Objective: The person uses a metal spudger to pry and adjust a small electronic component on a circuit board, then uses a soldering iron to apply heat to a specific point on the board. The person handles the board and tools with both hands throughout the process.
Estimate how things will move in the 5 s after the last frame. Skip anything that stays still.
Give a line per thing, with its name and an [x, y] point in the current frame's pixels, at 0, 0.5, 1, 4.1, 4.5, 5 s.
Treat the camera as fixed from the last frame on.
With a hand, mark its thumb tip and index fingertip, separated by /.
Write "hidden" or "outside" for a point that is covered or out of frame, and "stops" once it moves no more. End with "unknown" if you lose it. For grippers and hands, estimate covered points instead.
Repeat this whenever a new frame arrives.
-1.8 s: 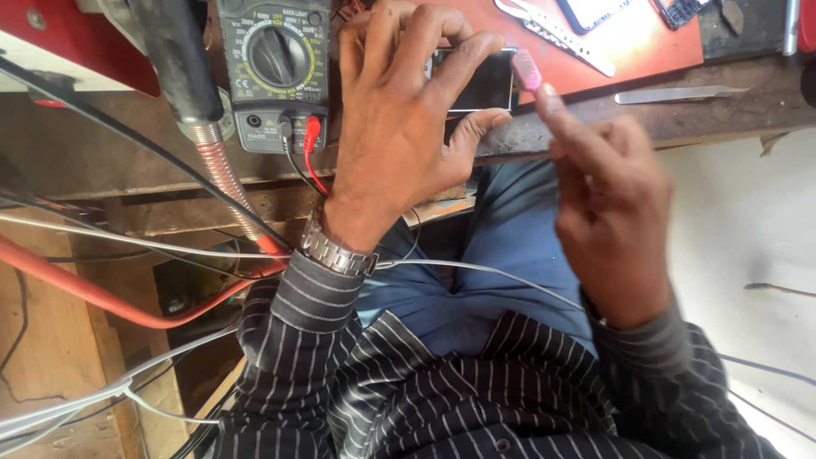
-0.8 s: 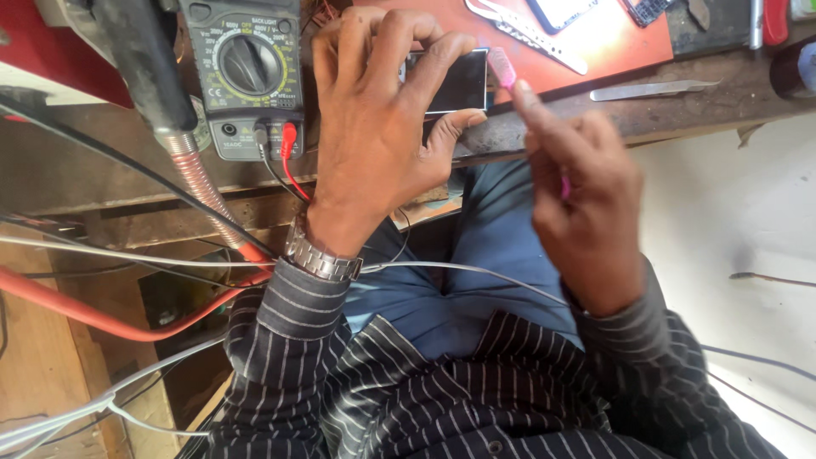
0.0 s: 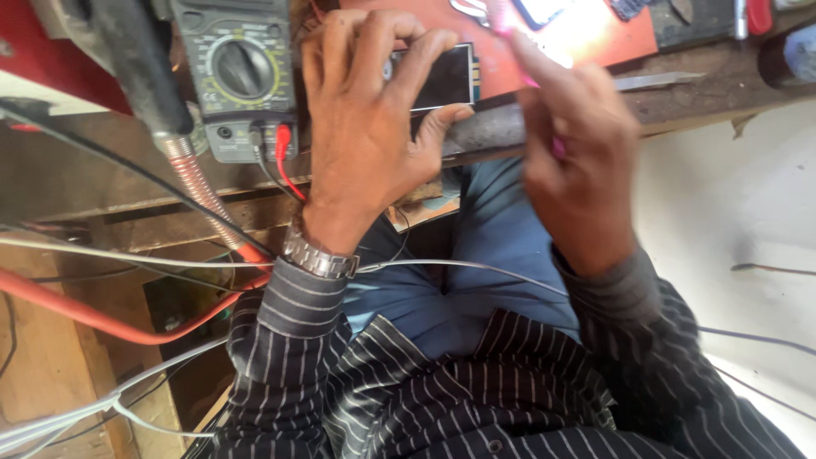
pink toothbrush: [523, 70] [516, 78] [515, 72] hidden [757, 11] [757, 11]
right hand: [535, 102]/[525, 43] [527, 104]/[519, 53] [537, 109]/[525, 66] [752, 32]/[755, 8] [532, 73]/[539, 37] [491, 87]/[491, 53]

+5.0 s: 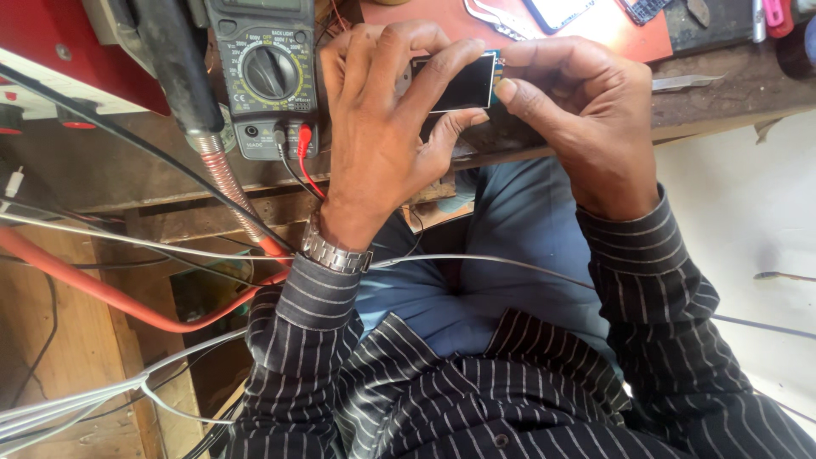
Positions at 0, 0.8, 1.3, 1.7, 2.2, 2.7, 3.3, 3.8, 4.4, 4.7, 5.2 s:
blue phone circuit board with screen: [453, 85] [453, 86] [459, 77] [468, 32] [477, 89] [453, 61] [430, 96] [430, 90] [442, 84] stops
plain metal tweezers (spudger): [678, 83] [678, 83] [678, 83] [678, 83] [678, 83] [678, 83] [678, 83] [678, 83] [678, 83] [678, 83] [641, 81]
left hand: [476, 121]/[470, 54] [487, 118]/[478, 45] [495, 117]/[473, 29] [456, 73]/[462, 27] [430, 56]/[498, 72] [480, 83]/[460, 39] [460, 110]/[424, 43] [447, 123]/[421, 43] [449, 118]/[433, 46] [449, 119]/[432, 51] [443, 122]/[435, 48]
right hand: [507, 90]/[507, 57] [503, 85]/[512, 61] [523, 76]/[524, 42] [510, 95]/[532, 17] [516, 81]/[538, 9] [550, 70]/[570, 25] [778, 7]/[793, 11] [714, 14]/[726, 0] [547, 54]/[555, 35] [697, 75]/[706, 64] [708, 101]/[707, 85]

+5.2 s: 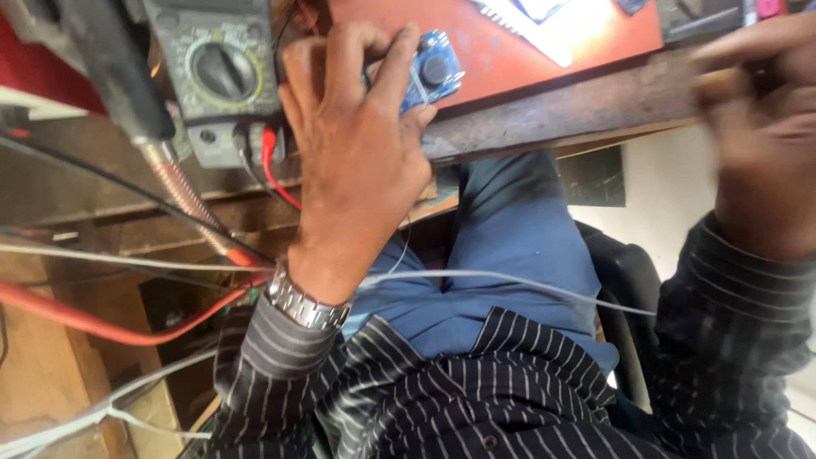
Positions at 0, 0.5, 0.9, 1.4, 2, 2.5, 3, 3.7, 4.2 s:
blue phone circuit board with screen: [423, 77] [421, 81] [419, 81] [419, 88] [414, 95] stops
plain metal tweezers (spudger): [643, 77] [608, 78] [556, 110] [608, 102] [522, 94] stops
right hand: [695, 93]/[695, 76] [580, 87]/[621, 71] [558, 121]/[570, 96] [606, 119]/[615, 102] [530, 99]/[534, 90] stops

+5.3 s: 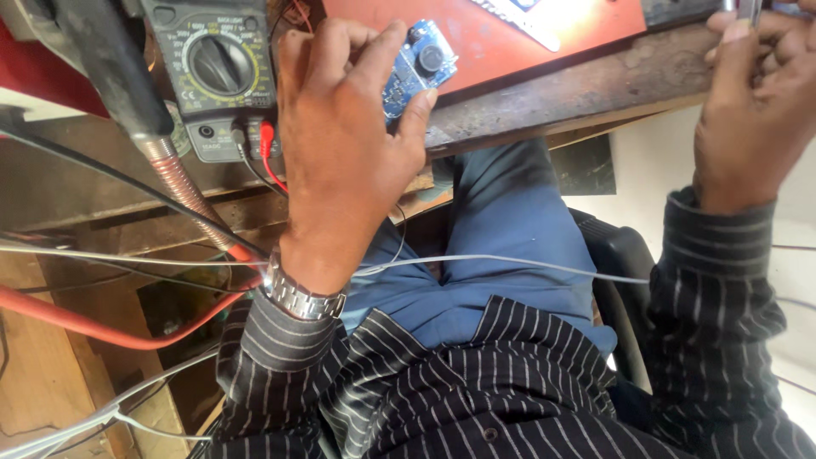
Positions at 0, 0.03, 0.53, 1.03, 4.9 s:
blue phone circuit board with screen: [405, 79] [404, 78] [418, 42] [415, 31] [406, 38]
left hand: [423, 101]/[399, 29] [422, 101]/[398, 30] [439, 58]/[410, 3] [447, 69]/[433, 7] [461, 38]/outside
right hand: [739, 52]/[722, 52] [741, 50]/[726, 48] outside outside unknown

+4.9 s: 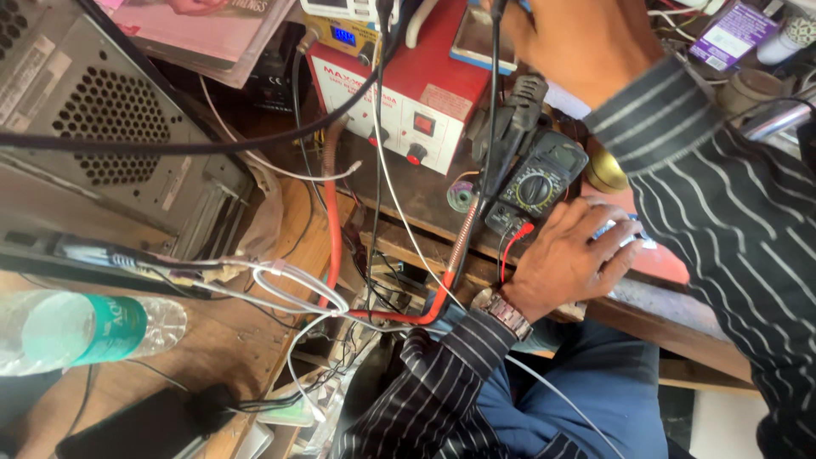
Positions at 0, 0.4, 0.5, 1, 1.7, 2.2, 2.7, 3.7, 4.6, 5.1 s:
blue and yellow soldering iron: hidden hidden [770, 115] [765, 341] [771, 368] [758, 367] [724, 351] [735, 354] [716, 311] [715, 326]
wooden drawer: [440, 261] [440, 261] [440, 261] [440, 261] [440, 261] [440, 261] [440, 261] [440, 261] [469, 260] [473, 282]
left hand: [631, 249]/[636, 224] [632, 273]/[641, 253] [642, 309]/[653, 285] outside [525, 348]/[522, 331] [534, 332]/[529, 313] [498, 262]/[483, 224] [484, 278]/[465, 262] [395, 233]/[379, 226] [398, 242]/[386, 237]

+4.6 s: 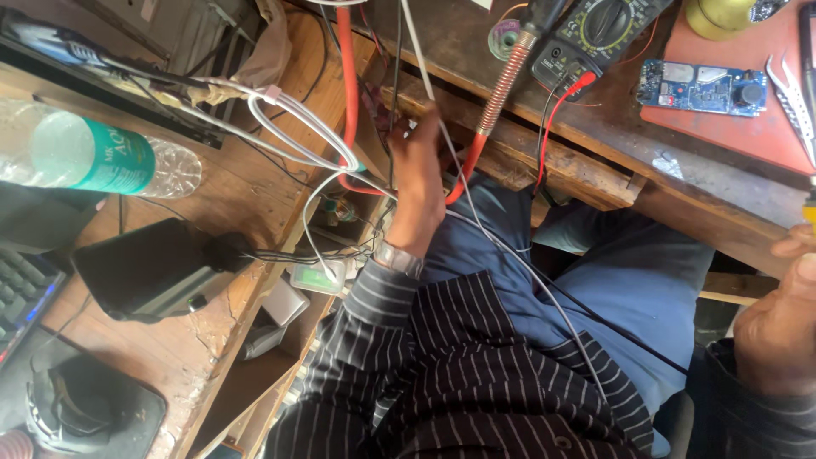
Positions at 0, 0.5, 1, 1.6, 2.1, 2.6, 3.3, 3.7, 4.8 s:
blue phone circuit board with screen: [702, 89] [702, 89] [702, 89] [702, 89] [702, 89] [702, 89] [702, 89] [702, 89] [683, 113]
blue and yellow soldering iron: [810, 214] [799, 233] hidden hidden [813, 261] [792, 228] outside outside outside
wooden drawer: [510, 143] [515, 160] [489, 194] [494, 185] [485, 181] [484, 182] [491, 150] [522, 129] [522, 129]
left hand: [428, 105]/[412, 100] [430, 113]/[418, 109] [396, 170]/[398, 157] [395, 187]/[387, 168] [409, 200]/[371, 159] [410, 195]/[367, 156] [413, 154]/[378, 125] [394, 157]/[362, 132] [682, 138]/[683, 83]
right hand: outside/[775, 262] [796, 278]/[775, 271] [764, 294]/[730, 284] [734, 317]/[716, 308] [791, 302]/[773, 275] [779, 240]/outside outside outside [813, 223]/outside

